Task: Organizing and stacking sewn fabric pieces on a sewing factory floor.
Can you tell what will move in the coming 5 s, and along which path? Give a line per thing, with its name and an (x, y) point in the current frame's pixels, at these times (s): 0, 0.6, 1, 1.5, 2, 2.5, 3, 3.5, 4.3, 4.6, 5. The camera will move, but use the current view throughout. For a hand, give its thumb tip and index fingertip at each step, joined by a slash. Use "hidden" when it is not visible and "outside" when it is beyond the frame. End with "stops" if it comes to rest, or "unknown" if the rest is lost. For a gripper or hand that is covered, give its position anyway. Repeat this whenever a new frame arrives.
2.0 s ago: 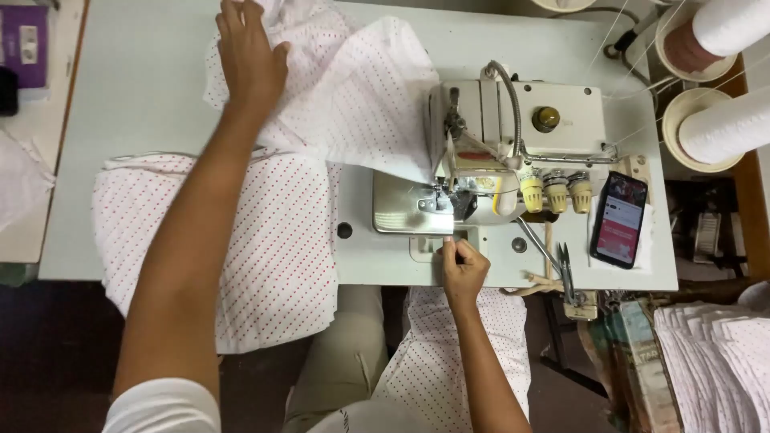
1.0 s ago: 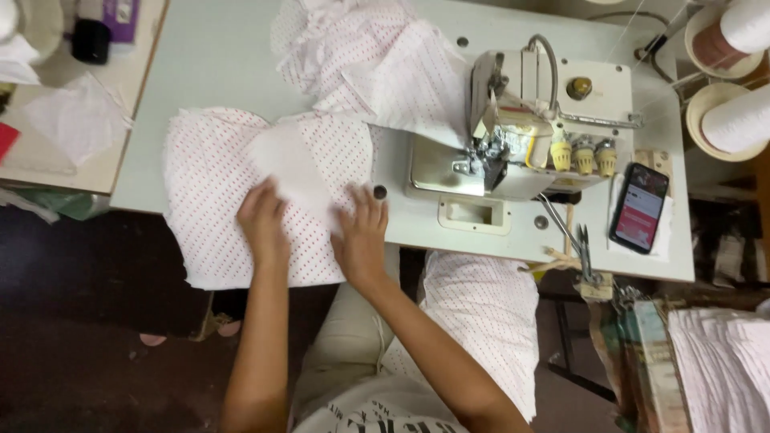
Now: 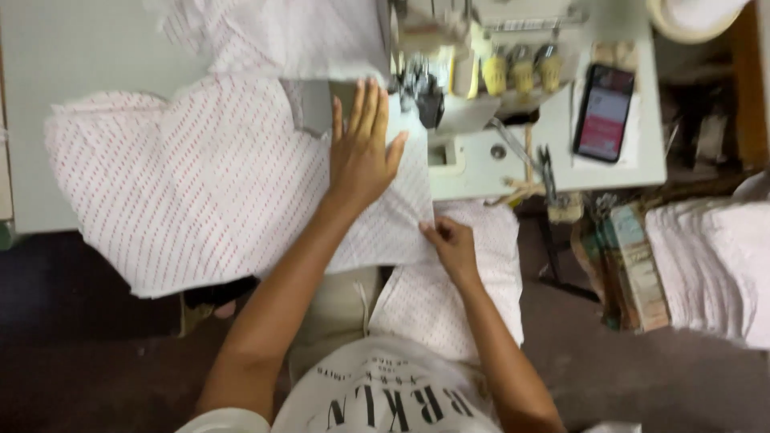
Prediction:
large red-dotted fabric panel: (295, 180) (306, 190) (306, 190) (306, 190) (306, 190) (288, 178) (364, 255) (393, 245) (346, 422) (323, 236) (297, 187)
red-dotted fabric piece: (439, 289) (452, 280) (450, 287) (557, 281) (407, 365) (378, 197) (353, 344) (384, 324) outside (336, 246) (318, 190)
left hand: (407, 133)/(384, 89) (387, 334)/(383, 326) (433, 258)/(427, 252) (518, 255)/(523, 243) (328, 258)/(307, 250) (400, 120)/(385, 110) (231, 191)/(232, 210) (261, 197)/(253, 206) (197, 293)/(210, 298) (363, 80)/(364, 94) (397, 134)/(396, 119)
right hand: (422, 225)/(428, 236) (466, 285)/(462, 278) (471, 308)/(472, 301) (592, 305)/(597, 289) (464, 413)/(468, 416) (412, 202)/(419, 198) (479, 308)/(478, 289) (543, 281)/(542, 273) (548, 400)/(559, 401) (430, 237)/(442, 214) (403, 168)/(402, 167)

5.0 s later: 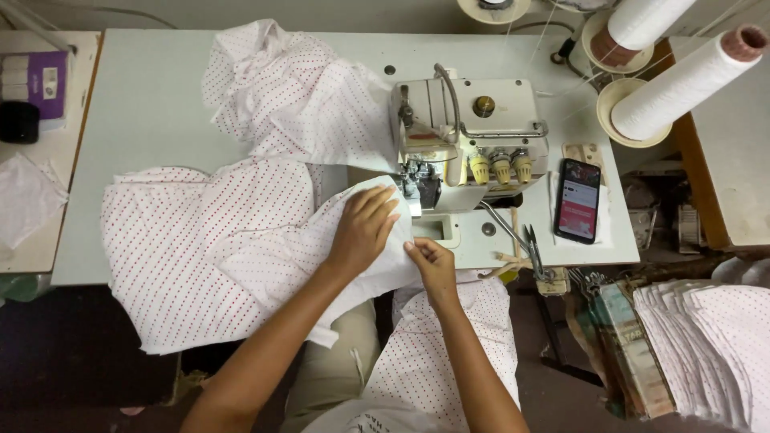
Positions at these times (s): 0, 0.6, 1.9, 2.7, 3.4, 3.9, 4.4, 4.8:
large red-dotted fabric panel: (313, 255) (357, 235) (303, 172) (315, 115) (315, 115) (315, 115) hidden hidden
red-dotted fabric piece: (331, 259) (368, 231) (350, 149) hidden hidden hidden hidden hidden
large red-dotted fabric panel: (186, 253) (186, 253) (186, 253) (186, 253) (206, 252) (219, 271) (296, 257) (288, 252)
left hand: (400, 215)/(399, 202) (373, 173)/(365, 155) (357, 149)/(327, 124) (313, 190)/(294, 172) (250, 230)/(245, 222) (340, 187)/(340, 189) (397, 207)/(388, 174) (377, 404)/(382, 390)
right hand: (403, 243)/(402, 242) (407, 249)/(408, 250) (423, 236)/(422, 255) (396, 277)/(399, 297) (286, 263)/(292, 225) (323, 295)/(321, 291) (424, 295)/(424, 293) (485, 342)/(479, 334)

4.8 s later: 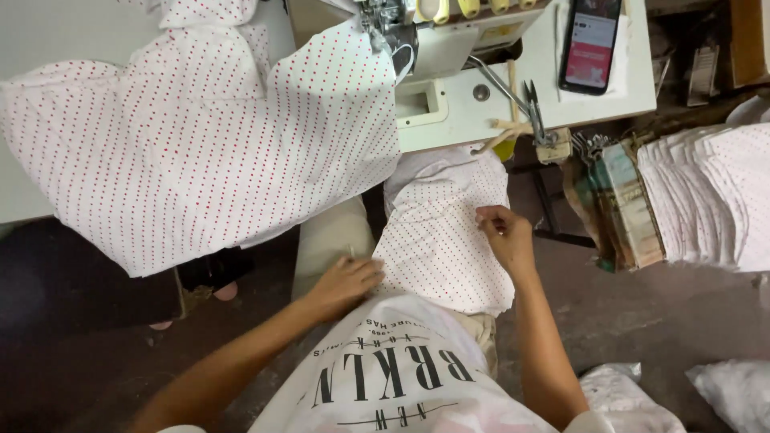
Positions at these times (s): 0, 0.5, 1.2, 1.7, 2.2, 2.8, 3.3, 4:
large red-dotted fabric panel: (247, 150) (247, 150) (247, 150) (246, 134) (307, 163) (322, 218) (314, 169) (295, 145)
red-dotted fabric piece: (443, 241) (449, 239) (331, 237) (340, 140) (279, 256) (269, 271) (325, 162) (342, 111)
left hand: (376, 293)/(381, 281) (439, 216)/(440, 209) (328, 78)/(319, 78) (364, 56)/(348, 50) (180, 116)/(154, 115) (201, 216)/(210, 211) (356, 36)/(348, 40) (350, 42)/(352, 22)
right hand: (482, 221)/(475, 213) (468, 265)/(471, 238) (414, 262)/(431, 279) (379, 148)/(384, 147) (435, 241)/(438, 229) (444, 244)/(450, 240) (409, 154)/(422, 133) (395, 138)/(396, 133)

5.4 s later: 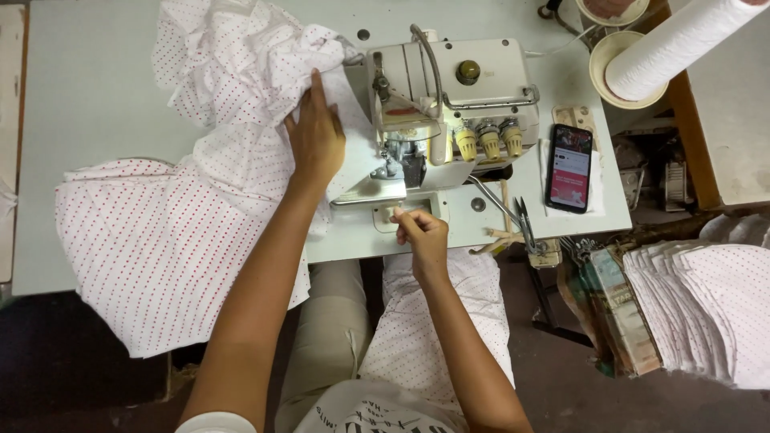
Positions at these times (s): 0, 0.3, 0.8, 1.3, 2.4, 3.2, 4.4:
heap of sewn dotted fabric: (241, 60) (241, 60) (264, 68) (253, 83) stops
large red-dotted fabric panel: (265, 156) (272, 160) (306, 104) (308, 102) hidden hidden hidden
large red-dotted fabric panel: (156, 253) (156, 253) (156, 253) (170, 266) (288, 251) (271, 242) (271, 242)
left hand: (331, 105)/(313, 71) (336, 226)/(292, 175) (209, 48)/outside (251, 167)/(253, 147) (370, 154)/(362, 138) (392, 261)/(388, 264) (434, 294)/(440, 296)
right hand: (397, 211)/(397, 229) (432, 250)/(430, 258) (420, 266)/(417, 279) (291, 260)/(296, 259) (404, 280)/(406, 280) (451, 341)/(446, 335) (454, 326)/(454, 314)

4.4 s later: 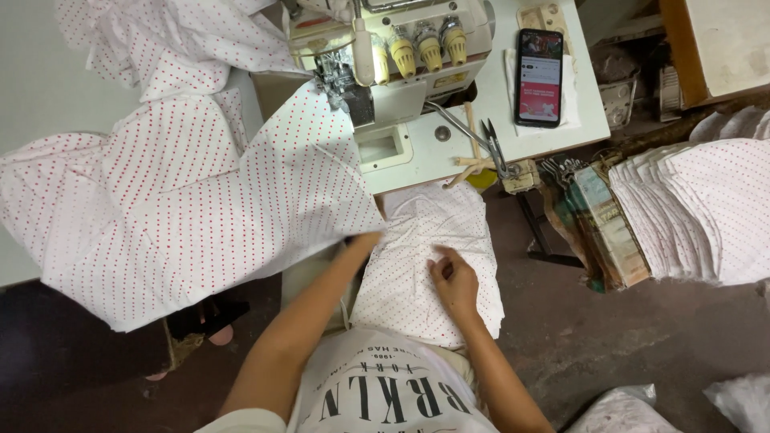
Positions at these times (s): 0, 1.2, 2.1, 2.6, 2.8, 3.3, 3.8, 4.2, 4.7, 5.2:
large red-dotted fabric panel: (235, 210) (228, 194) (312, 212) (324, 242) (315, 248) (279, 210) (249, 206) (250, 193) (245, 198) (274, 166)
red-dotted fabric piece: (427, 265) (296, 203) (229, 321) (198, 341) (227, 339) (283, 215) (280, 175) (283, 163) (293, 154) (291, 144)
left hand: (413, 236)/(420, 238) (321, 101)/(301, 88) (183, 226)/(165, 215) (182, 252)/(179, 240) (172, 262)/(173, 247) (305, 96)/(301, 102) (336, 143)/(340, 131) (324, 135)/(321, 117) (332, 134)/(332, 107) (280, 79)/(272, 56)
right hand: (432, 265)/(432, 253) (356, 193)/(359, 188) (405, 263)/(405, 263) (416, 303)/(412, 297) (407, 310)/(407, 305) (376, 207)/(383, 179) (350, 173)/(351, 174) (338, 173)/(346, 163) (361, 160)/(362, 160) (343, 163)/(347, 164)

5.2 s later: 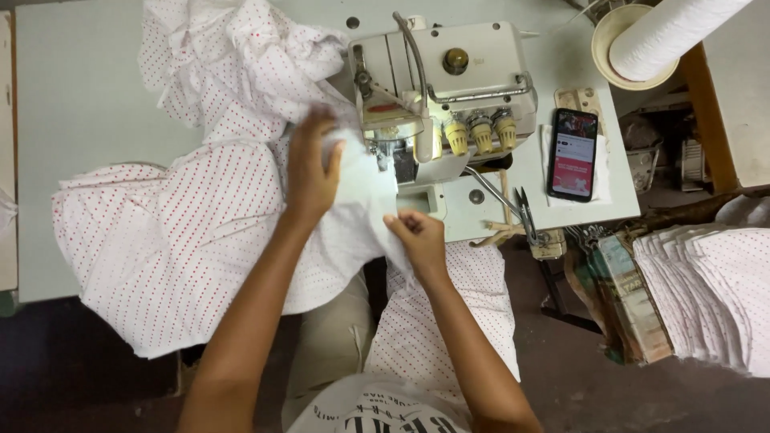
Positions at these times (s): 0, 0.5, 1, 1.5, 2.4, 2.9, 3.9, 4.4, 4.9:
large red-dotted fabric panel: (319, 216) (251, 201) (272, 175) (277, 151) (264, 93) (264, 93) hidden hidden hidden
red-dotted fabric piece: (349, 210) (344, 195) (345, 170) (322, 139) hidden hidden hidden hidden hidden
large red-dotted fabric panel: (144, 247) (144, 247) (144, 247) (144, 247) (175, 258) (175, 251) (265, 239) stops
left hand: (338, 141)/(335, 122) (326, 205)/(329, 180) (361, 142)/(346, 108) (299, 109)/(270, 84) (250, 150)/(242, 160) (82, 174)/(50, 173) (384, 316)/(384, 311) (382, 371)/(375, 373) (377, 371)/(374, 371)
right hand: (384, 220)/(387, 221) (378, 242)/(381, 244) (387, 209)/(387, 216) (409, 208)/(412, 231) (388, 266)/(393, 283) (211, 294)/(225, 301) (486, 286)/(488, 283) (529, 236)/(537, 227) (521, 221)/(521, 204)

